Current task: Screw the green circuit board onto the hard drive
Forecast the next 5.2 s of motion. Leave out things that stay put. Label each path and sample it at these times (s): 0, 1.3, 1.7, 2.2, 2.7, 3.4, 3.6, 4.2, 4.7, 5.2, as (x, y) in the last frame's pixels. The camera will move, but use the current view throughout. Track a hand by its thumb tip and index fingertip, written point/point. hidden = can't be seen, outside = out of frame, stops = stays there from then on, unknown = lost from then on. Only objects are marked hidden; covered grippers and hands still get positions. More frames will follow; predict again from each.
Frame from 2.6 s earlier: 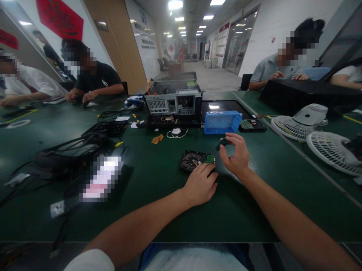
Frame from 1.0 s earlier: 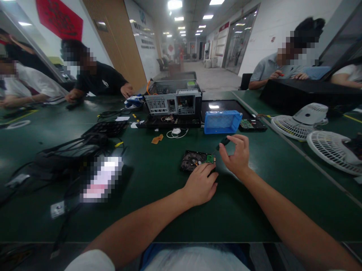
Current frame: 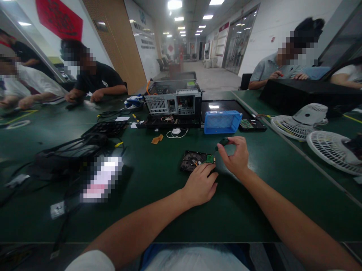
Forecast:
left hand: (217, 183)/(219, 174) (216, 184)/(219, 174) (216, 183)/(219, 175) (218, 184)/(220, 178) (217, 183)/(216, 172) (212, 178)/(208, 167) stops

